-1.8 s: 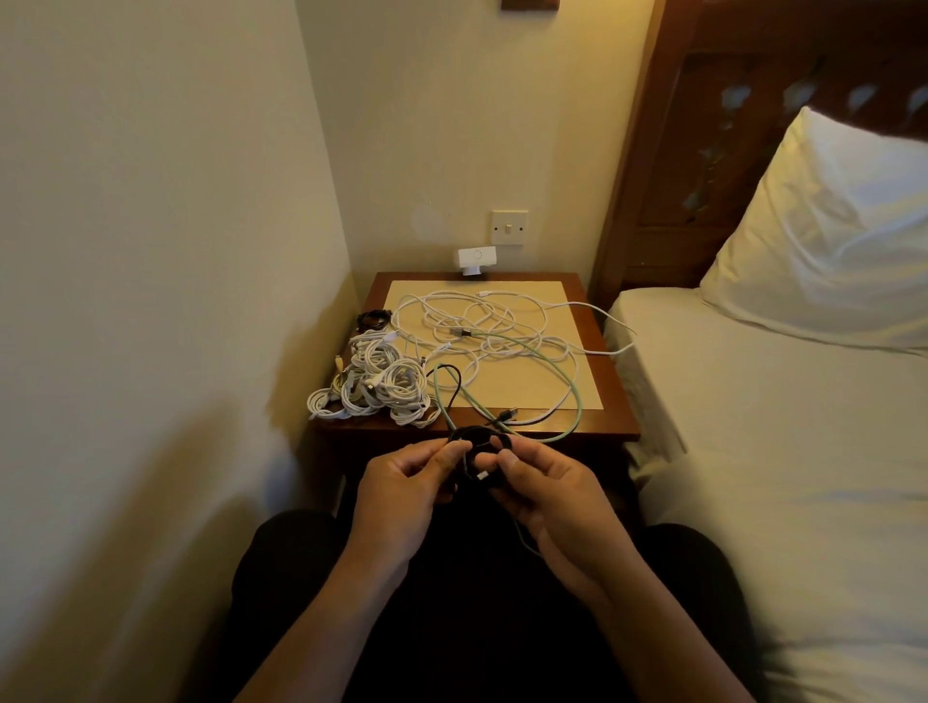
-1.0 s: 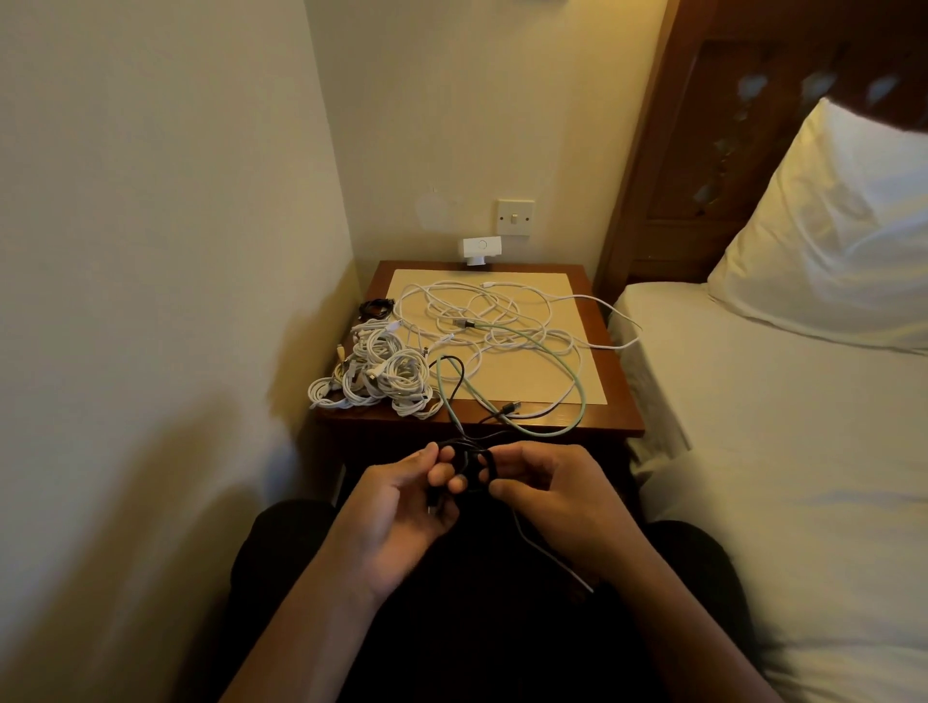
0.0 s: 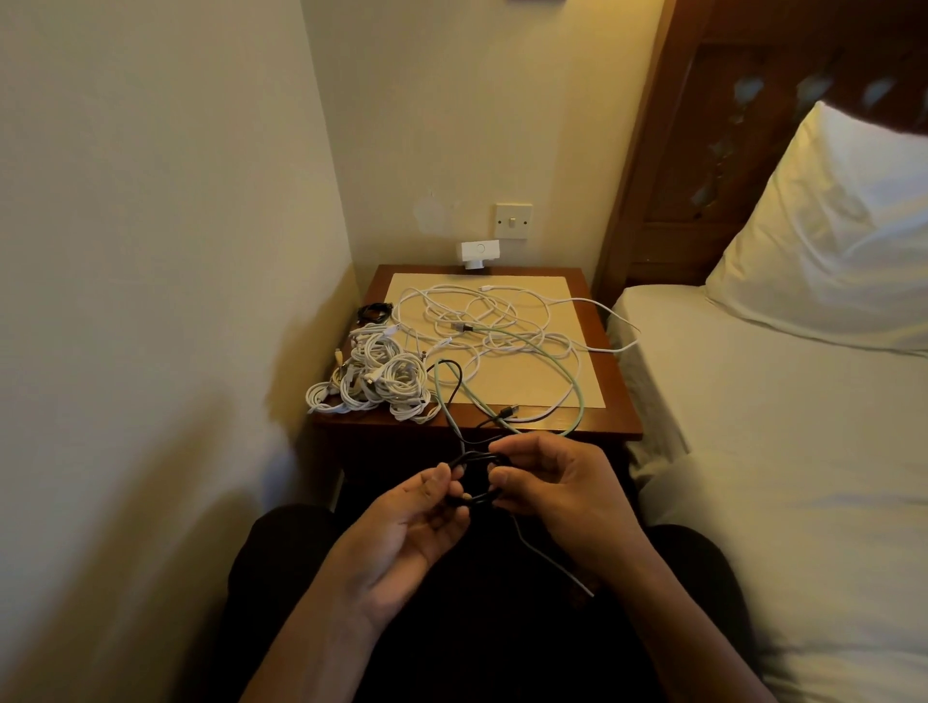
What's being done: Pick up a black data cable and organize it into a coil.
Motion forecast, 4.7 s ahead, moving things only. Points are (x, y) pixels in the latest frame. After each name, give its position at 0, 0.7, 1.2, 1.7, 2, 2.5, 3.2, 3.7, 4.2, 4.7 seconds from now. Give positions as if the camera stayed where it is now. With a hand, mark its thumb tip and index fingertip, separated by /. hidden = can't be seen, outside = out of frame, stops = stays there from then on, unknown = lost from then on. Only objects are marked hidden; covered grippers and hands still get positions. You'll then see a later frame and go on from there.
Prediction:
black data cable: (476, 477) (478, 491) (403, 362) stops
black data cable: (458, 383) (458, 383) (458, 383) (460, 377) (488, 339) (531, 219) (624, 230) (779, 287) (689, 291) (475, 322)
green data cable: (554, 365) (554, 365) (554, 365) (554, 365) (534, 363) (530, 331) (519, 331) (503, 340) (515, 346) (515, 346)
left hand: (446, 474)/(466, 473) (451, 490)/(462, 482) (382, 360)/(381, 348) (384, 337)/(380, 332) (396, 319)/(396, 312) (532, 265)/(513, 265) (501, 251)/(507, 260) (509, 244)/(481, 252) (619, 209)/(640, 248) (296, 309)/(305, 327)
right hand: (496, 477)/(493, 449) (495, 482)/(488, 457) (481, 386)/(477, 378) (461, 355)/(464, 368) (509, 271)/(506, 276) (565, 121)/(566, 129) (755, 179)/(749, 180) (834, 204)/(826, 210) (653, 161)/(647, 166) (634, 335)/(621, 346)

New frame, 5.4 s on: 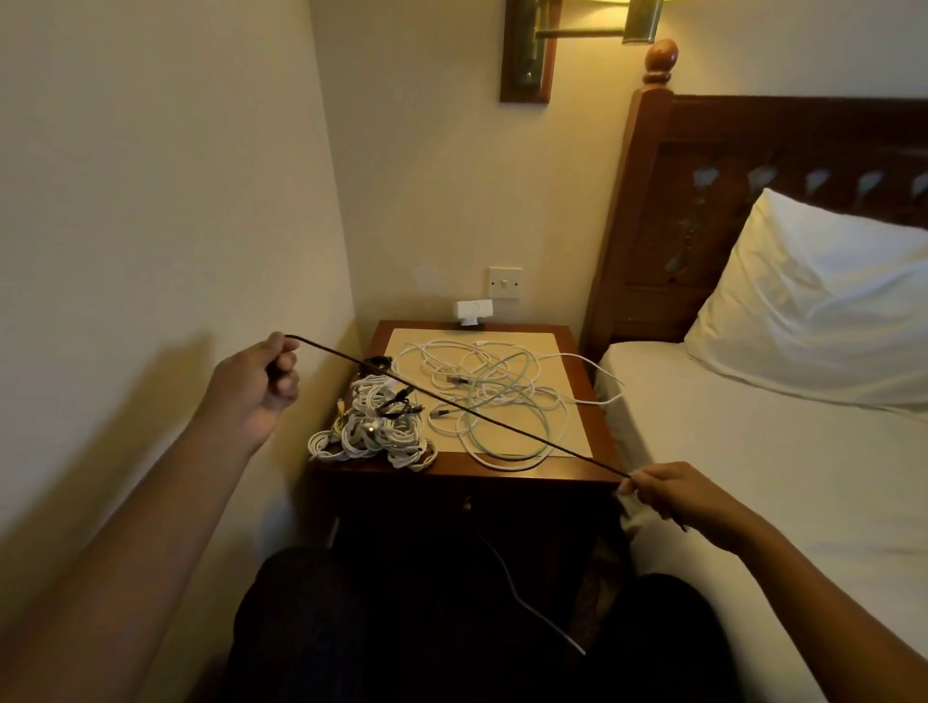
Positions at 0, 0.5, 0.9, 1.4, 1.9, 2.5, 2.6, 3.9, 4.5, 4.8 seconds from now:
black data cable: (457, 406) (480, 421) (499, 490) (464, 478) (465, 451) (405, 421) (430, 422) (453, 433) (454, 466) (468, 482)
left hand: (276, 337)/(291, 348) (329, 351)/(356, 378) (474, 470)/(483, 503) (420, 451)/(434, 468) (456, 456)/(483, 479) (414, 364)/(430, 357) (430, 392)/(448, 402) (447, 410)/(450, 426) (451, 446)/(461, 432) (468, 467)/(480, 450)
right hand: (636, 473)/(623, 495) (631, 505)/(627, 518) (551, 529)/(529, 455) (483, 492)/(465, 502) (476, 418)/(470, 426) (421, 482)/(415, 492) (435, 447)/(430, 460) (481, 412)/(463, 402) (477, 475)/(462, 454) (491, 477)/(463, 471)

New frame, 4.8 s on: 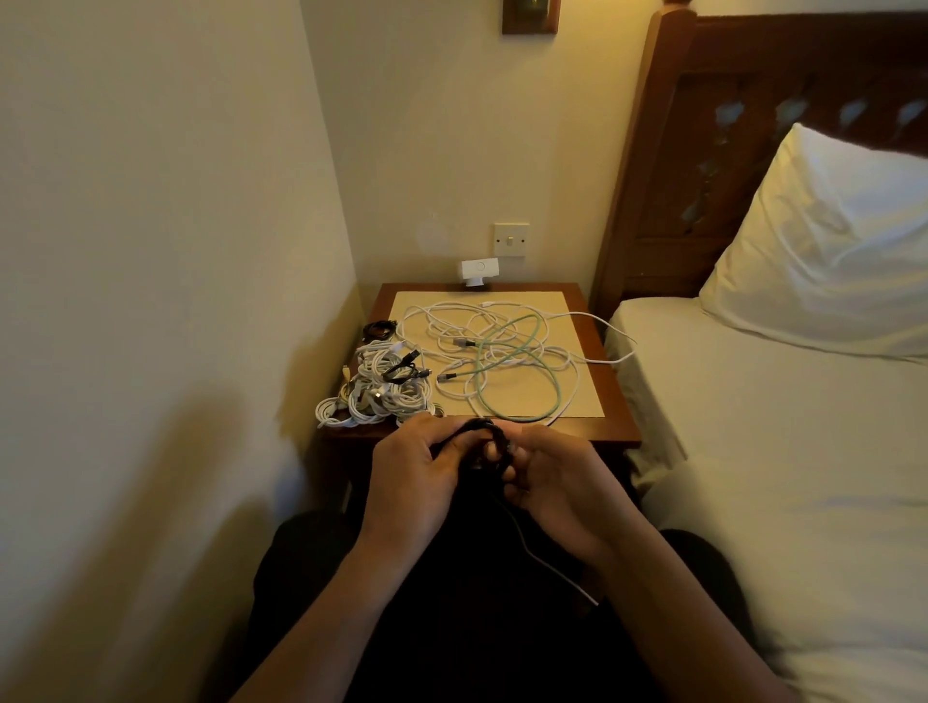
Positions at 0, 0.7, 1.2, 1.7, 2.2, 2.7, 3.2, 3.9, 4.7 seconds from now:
black data cable: (478, 446) (476, 444) (457, 450) (459, 477) (459, 481) (468, 460) (472, 449) (478, 464) (475, 465)
left hand: (478, 432)/(490, 413) (459, 444)/(480, 434) (437, 442)/(452, 425) (433, 468)/(438, 451) (440, 465)/(454, 455) (448, 451)/(445, 430) (459, 457)/(451, 424) (463, 447)/(480, 478) (460, 447)/(474, 446)
right hand: (503, 441)/(473, 436) (520, 439)/(508, 413) (493, 441)/(485, 431) (481, 480)/(465, 456) (491, 488)/(475, 466) (494, 472)/(488, 446) (501, 462)/(494, 435) (492, 471)/(482, 446) (493, 444)/(483, 436)

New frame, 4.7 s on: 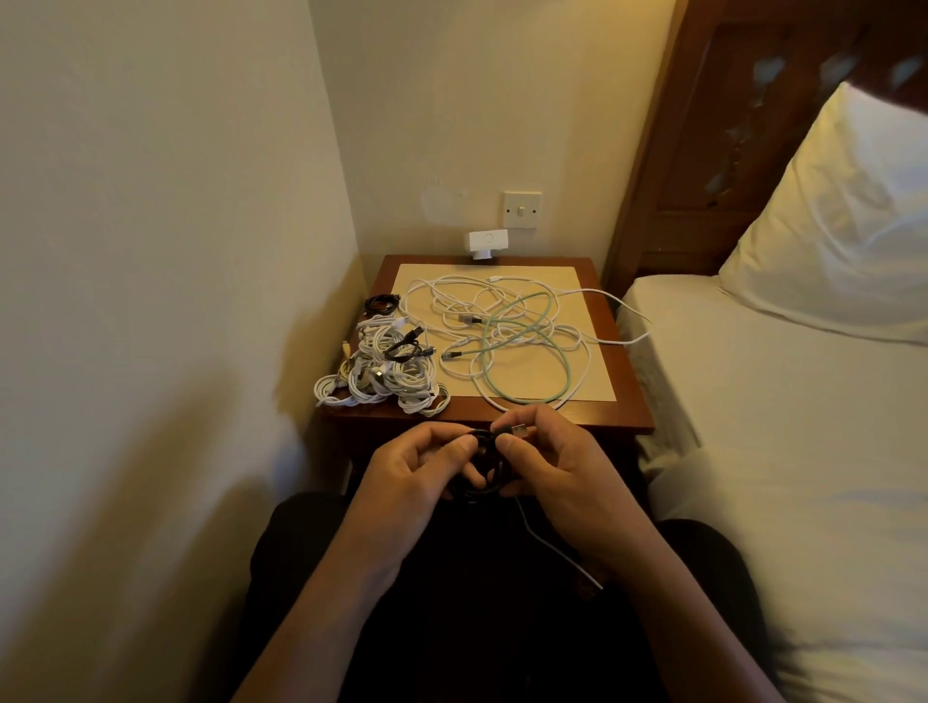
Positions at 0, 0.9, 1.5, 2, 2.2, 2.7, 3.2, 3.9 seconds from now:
black data cable: (483, 458) (480, 447) (486, 461) (468, 442) (469, 459) (470, 462) (484, 465) (501, 465)
left hand: (466, 439)/(482, 438) (466, 443)/(466, 411) (478, 470)/(478, 433) (471, 450)/(460, 412) (471, 439)/(455, 417) (460, 428)/(465, 430) (477, 444)/(486, 427) (486, 461)/(489, 459)
right hand: (502, 436)/(492, 427) (482, 464)/(484, 435) (503, 460)/(497, 438) (508, 464)/(501, 454) (500, 469)/(490, 465) (491, 462)/(474, 434) (491, 459)/(501, 450) (516, 453)/(512, 433)

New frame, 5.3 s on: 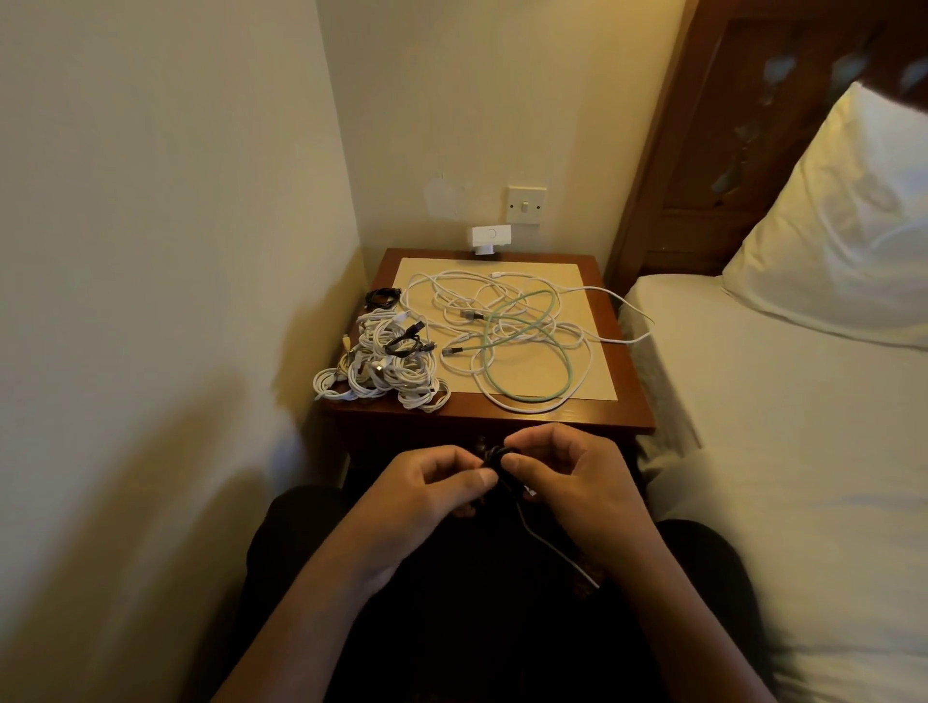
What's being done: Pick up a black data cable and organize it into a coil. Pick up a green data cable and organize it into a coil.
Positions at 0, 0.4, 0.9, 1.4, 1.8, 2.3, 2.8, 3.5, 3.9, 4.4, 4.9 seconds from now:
black data cable: (499, 470) (490, 460) (475, 428) (467, 386) stops
green data cable: (521, 339) (521, 339) (521, 339) (521, 339) (512, 333) (548, 281) (717, 231) (653, 295) (563, 236) (478, 299) (499, 237)
left hand: (492, 477)/(501, 484) (470, 448)/(480, 442) (456, 420)/(461, 418) (414, 394)/(424, 383) (411, 354)/(421, 348) (457, 223)/(459, 189) (482, 1)/(513, 38) (548, 144)/(558, 183) (373, 217)/(371, 259) (479, 198)/(490, 166) (452, 171)/(510, 187)
right hand: (507, 459)/(506, 442) (503, 464)/(494, 454) (485, 417)/(484, 409) (467, 364)/(474, 370) (510, 342)/(505, 336) (590, 152)/(575, 142) (743, 15)/(720, 30) (651, 229)/(636, 179) (662, 239)/(656, 265) (504, 394)/(512, 436) (545, 299)/(535, 325)

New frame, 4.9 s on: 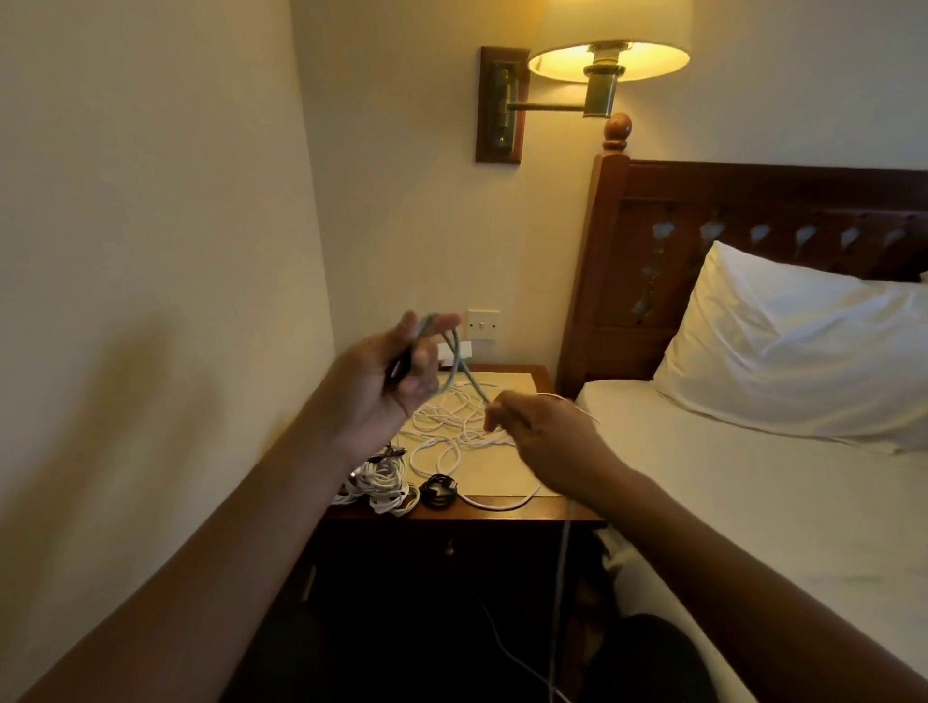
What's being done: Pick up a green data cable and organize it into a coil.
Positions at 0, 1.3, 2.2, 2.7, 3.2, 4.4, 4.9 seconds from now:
green data cable: (457, 362) (451, 425) (416, 450) (429, 427) (440, 453) (444, 478) (423, 473)
left hand: (421, 322)/(462, 331) (445, 388)/(431, 426) (409, 407)/(441, 450) (435, 405)/(446, 413) (428, 420)/(436, 441) (432, 454)/(457, 454) (407, 447)/(424, 474)
right hand: (494, 408)/(488, 429) (497, 457)/(485, 424) (497, 414)/(491, 425) (418, 505)/(416, 487) (503, 458)/(483, 440) (462, 478)/(442, 478) (462, 510)/(450, 521)

